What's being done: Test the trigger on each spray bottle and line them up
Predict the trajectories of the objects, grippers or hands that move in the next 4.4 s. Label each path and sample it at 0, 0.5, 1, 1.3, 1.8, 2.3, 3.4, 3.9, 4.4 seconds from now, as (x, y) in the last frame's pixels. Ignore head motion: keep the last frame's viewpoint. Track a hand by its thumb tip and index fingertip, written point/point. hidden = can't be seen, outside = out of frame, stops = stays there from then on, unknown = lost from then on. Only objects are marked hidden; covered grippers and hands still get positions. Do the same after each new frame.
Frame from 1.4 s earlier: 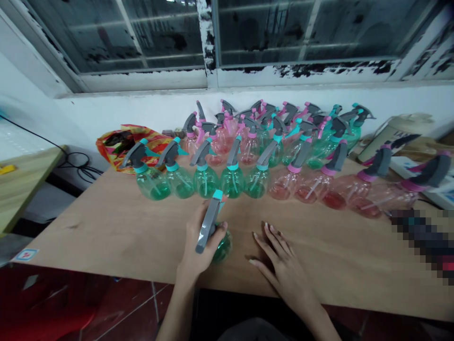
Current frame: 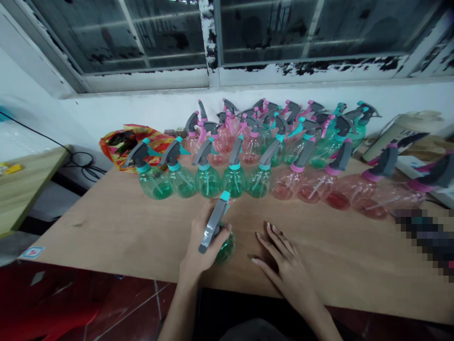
left hand: (226, 223)/(232, 205) (226, 221)/(229, 196) unknown

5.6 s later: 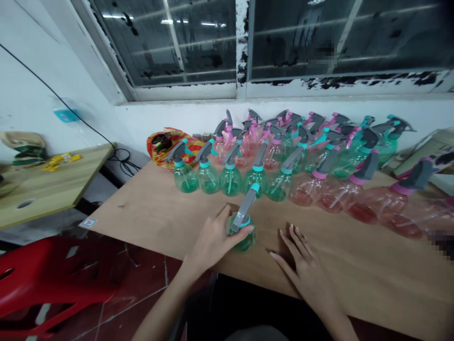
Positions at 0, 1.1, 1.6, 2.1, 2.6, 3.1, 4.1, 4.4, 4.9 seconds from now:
green spray bottle with grey trigger head: (243, 226) (151, 195) (158, 176) (162, 174) (157, 169) stops
green spray bottle with grey trigger head: (183, 171) (183, 171) (183, 171) (183, 171) (183, 171) (199, 185) (245, 226) stops
left hand: (250, 227)/(237, 224) (147, 189)/(148, 185) (153, 169)/(151, 165) (158, 164)/(156, 159) (174, 178)/(166, 171) unknown
right hand: (274, 258)/(281, 232) (288, 265)/(280, 247) (283, 263)/(281, 242) (281, 261)/(279, 242) (282, 261)/(280, 241) (275, 255)/(281, 235) stops

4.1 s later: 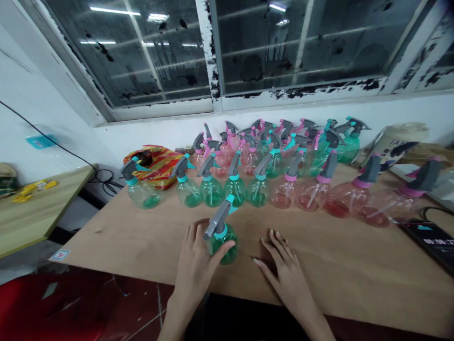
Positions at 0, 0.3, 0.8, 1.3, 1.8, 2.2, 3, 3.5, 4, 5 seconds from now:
left hand: (227, 240)/(214, 224) (232, 238)/(220, 200) (224, 224)/(233, 208) (226, 222)/(230, 218) (228, 223)/(231, 208) (230, 222)/(234, 204) (233, 224)/(234, 215) (233, 224)/(233, 210) (233, 223)/(236, 216) (234, 224)/(235, 206)
right hand: (258, 263)/(262, 240) (258, 263)/(262, 241) (258, 262)/(262, 240) (258, 263)/(262, 240) (258, 262)/(262, 240) (257, 264)/(263, 240) (259, 263)/(264, 238) (266, 259)/(272, 232) stops

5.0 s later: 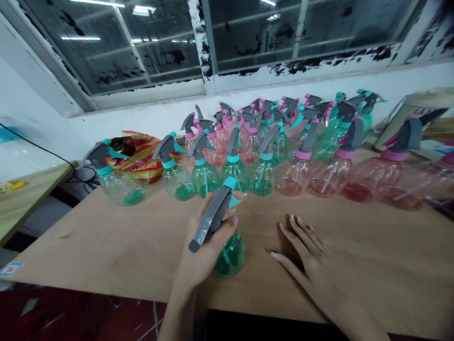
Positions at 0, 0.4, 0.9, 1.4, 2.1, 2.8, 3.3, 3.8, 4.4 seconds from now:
green spray bottle with grey trigger head: (223, 239) (225, 238) (224, 238) (224, 238) (225, 240) (222, 246) (144, 223) (146, 201) (147, 183)
left hand: (236, 214)/(235, 191) (235, 211)/(239, 200) (237, 214)/(235, 197) (238, 212)/(239, 198) (241, 215)/(241, 197) (240, 245)/(228, 203) (153, 217)/(146, 212) unknown
right hand: (277, 257)/(283, 225) (277, 257)/(283, 226) (267, 253)/(273, 222) (272, 255)/(274, 223) (273, 255)/(274, 224) (273, 257)/(274, 225) (275, 261)/(276, 226) (281, 263)/(276, 228) (286, 262)/(276, 233)

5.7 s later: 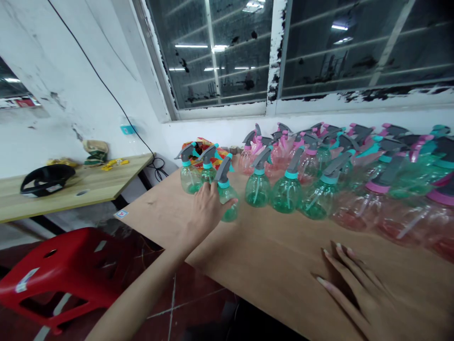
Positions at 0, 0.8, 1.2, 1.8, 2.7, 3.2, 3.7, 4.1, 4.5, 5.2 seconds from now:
green spray bottle with grey trigger head: (226, 195) (291, 222) stops
left hand: (235, 198)/(220, 192) (314, 232)/(291, 198) (319, 208)/(319, 191) (308, 204)/(314, 201) (305, 209)/(316, 186) (311, 206)/(315, 201) (307, 208)/(315, 189) (308, 209)/(318, 192) (307, 206)/(313, 193) (309, 208)/(314, 190)
right hand: (332, 292)/(328, 257) (323, 279)/(326, 246) stops

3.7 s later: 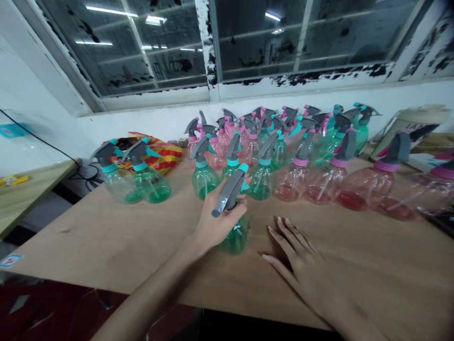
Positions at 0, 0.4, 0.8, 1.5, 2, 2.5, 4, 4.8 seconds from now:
green spray bottle with grey trigger head: (232, 218) (232, 218) (231, 217) (232, 218) (232, 218) (231, 218) (228, 222) (173, 185)
left hand: (243, 201)/(249, 179) (243, 202)/(251, 183) (242, 199)/(247, 184) (245, 200)/(248, 181) (243, 200)/(247, 191) (245, 198)/(248, 180) (240, 224)/(231, 202) (176, 181)/(170, 175)

